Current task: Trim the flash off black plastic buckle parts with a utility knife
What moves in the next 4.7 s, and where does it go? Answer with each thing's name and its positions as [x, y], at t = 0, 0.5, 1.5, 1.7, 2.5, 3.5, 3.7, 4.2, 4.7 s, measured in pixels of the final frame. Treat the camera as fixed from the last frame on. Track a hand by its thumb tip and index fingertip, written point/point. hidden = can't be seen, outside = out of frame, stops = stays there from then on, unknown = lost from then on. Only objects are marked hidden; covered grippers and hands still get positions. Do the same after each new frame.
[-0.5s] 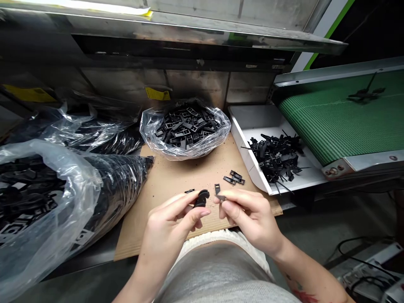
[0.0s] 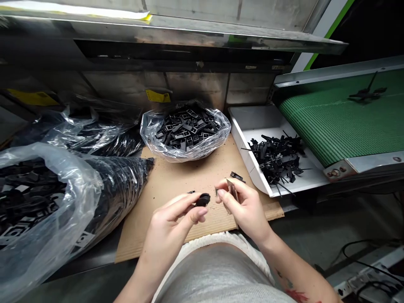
metal utility knife: [232, 191] [225, 220] [216, 216] [217, 214] [222, 215] [216, 206] [217, 208] [214, 209] [213, 222]
curved black plastic buckle part: [191, 193] [191, 193] [199, 210] [200, 209] [203, 213] [202, 206] [203, 208] [201, 212] [201, 220]
left hand: [206, 208]/[211, 202] [150, 199]/[157, 194] [198, 217]/[203, 205] [198, 219]/[204, 207] [198, 221]/[205, 206] [205, 212]/[203, 203] [205, 214]/[204, 205] [202, 217]/[202, 206] [199, 222]/[208, 212]
right hand: [221, 193]/[218, 191] [215, 213]/[212, 218] [221, 221]/[214, 215] [225, 212]/[219, 210] [213, 217]/[212, 232] [222, 213]/[213, 204] [221, 214]/[211, 205] [218, 214]/[209, 217] [213, 225]/[217, 246]

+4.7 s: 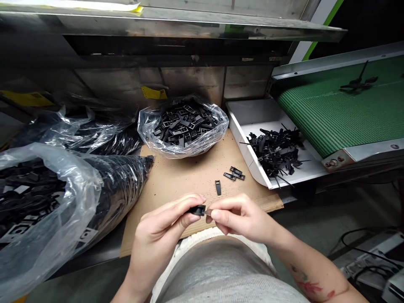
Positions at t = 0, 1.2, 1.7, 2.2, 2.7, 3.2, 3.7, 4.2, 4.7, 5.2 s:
metal utility knife: [210, 213] [217, 212] [222, 195] [242, 202] [251, 194] [221, 198] [220, 203] [221, 200] [237, 187] [221, 189]
curved black plastic buckle part: [198, 210] [205, 218] [201, 206] hidden hidden hidden hidden hidden hidden hidden
flat slotted black buckle part: [218, 188] [218, 188] [218, 188] [218, 188] [219, 184] [201, 202] [213, 203] [213, 203] [211, 209] [208, 211]
left hand: [197, 214]/[204, 203] [196, 221]/[211, 212] [200, 212]/[206, 202] unknown
right hand: [210, 216]/[215, 235] [218, 215]/[219, 229] [211, 200]/[207, 195] [234, 184]/[231, 183] [237, 187]/[233, 186] [227, 201]/[217, 192] [226, 208]/[216, 204] [226, 205]/[217, 200] [241, 188]/[231, 188] [213, 195]/[218, 209]

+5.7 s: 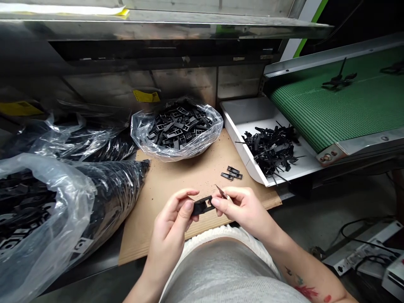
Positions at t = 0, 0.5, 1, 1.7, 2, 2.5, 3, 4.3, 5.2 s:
metal utility knife: [223, 194] [217, 196] [220, 201] [218, 198] [212, 206] [218, 196] [210, 199] [257, 199] [238, 207]
flat slotted black buckle part: [202, 205] [194, 205] [189, 214] [185, 207] [189, 204] [190, 205] [197, 211] hidden hidden
flat slotted black buckle part: [227, 176] [227, 176] [227, 176] [227, 176] [227, 176] [227, 176] [227, 176] [227, 176] [219, 202]
left hand: [194, 200]/[196, 194] [190, 200]/[195, 204] [191, 203]/[196, 209] [200, 199]/[201, 193] [200, 205]/[201, 200] [201, 211]/[202, 205] [203, 213]/[206, 208] [202, 149]/[202, 146] [213, 210]/[219, 198]
right hand: [212, 202]/[219, 215] [211, 205]/[210, 197] [224, 207]/[211, 202] [225, 212]/[207, 197] [218, 213]/[207, 203] [221, 201]/[211, 196] [216, 205]/[208, 204] [239, 181]/[237, 170] [220, 190]/[225, 206]

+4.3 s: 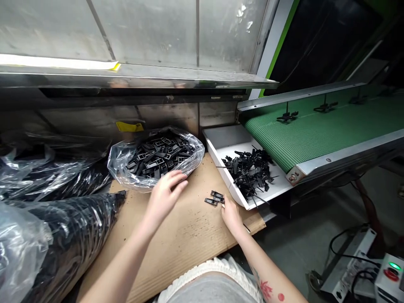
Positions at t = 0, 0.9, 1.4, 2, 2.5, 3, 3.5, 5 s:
metal utility knife: [243, 226] [219, 240] [198, 231] [213, 225] [202, 231] [202, 229] [200, 226] [213, 223]
flat slotted black buckle part: [211, 202] [197, 236] [183, 229] [186, 235] [186, 235] [186, 233] [185, 229] [189, 236]
left hand: [185, 180]/[186, 176] [194, 247]/[199, 232] [187, 239]/[190, 229] [187, 245]/[194, 237] [182, 249]/[188, 236] [183, 248]/[190, 234] [180, 245]/[187, 231] [192, 245]/[193, 227]
right hand: [224, 207]/[223, 196] [200, 223]/[207, 240] [204, 239]/[195, 229] [201, 227]/[198, 225] [208, 236]/[199, 230] [208, 235]/[200, 231] [205, 230]/[199, 228] [196, 226]/[188, 241]

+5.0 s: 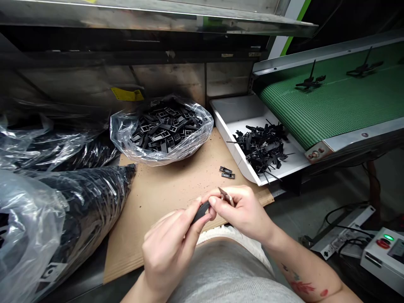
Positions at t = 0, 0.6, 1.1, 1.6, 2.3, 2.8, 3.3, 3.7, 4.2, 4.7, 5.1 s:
metal utility knife: [227, 198] [214, 208] [222, 188] [225, 199] [290, 223] hidden [295, 191] [222, 217] [173, 239] [198, 219] [228, 188]
flat slotted black buckle part: [201, 211] [201, 213] [203, 213] [209, 208] hidden hidden hidden hidden hidden hidden hidden
flat slotted black buckle part: [228, 176] [228, 176] [228, 176] [228, 176] [228, 176] [217, 184] [203, 194] [186, 207] [165, 234] [187, 220] [193, 218]
left hand: [204, 218]/[204, 201] [201, 220]/[204, 203] [201, 219]/[204, 206] [202, 209]/[214, 212] [224, 183]/[225, 186] unknown
right hand: [208, 201]/[200, 215] [220, 217]/[211, 205] [227, 194]/[219, 189] [219, 206]/[213, 211] [285, 211]/[280, 215] unknown

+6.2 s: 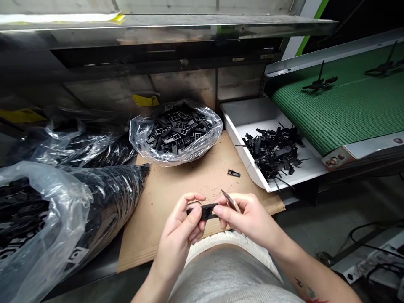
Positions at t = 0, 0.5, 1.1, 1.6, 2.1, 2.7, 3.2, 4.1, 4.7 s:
metal utility knife: [231, 202] [224, 203] [222, 195] [213, 201] [224, 202] [231, 202] [214, 203] [202, 242] [226, 195]
flat slotted black buckle part: [206, 211] [204, 210] [204, 213] [207, 216] [209, 215] [203, 213] [193, 214] [190, 213] hidden
left hand: [204, 203]/[204, 200] [206, 208]/[211, 202] [204, 218]/[212, 216] [204, 221]/[213, 216] [208, 219]/[214, 213] [205, 212]/[209, 210] [197, 202]/[203, 215] [191, 206]/[195, 221] unknown
right hand: [214, 209]/[215, 219] [225, 213]/[216, 198] [226, 203]/[220, 201] [220, 208]/[215, 209] [208, 201]/[214, 213] [216, 187]/[223, 199] [213, 210]/[202, 201] [202, 229]/[212, 253] [221, 194]/[217, 195]

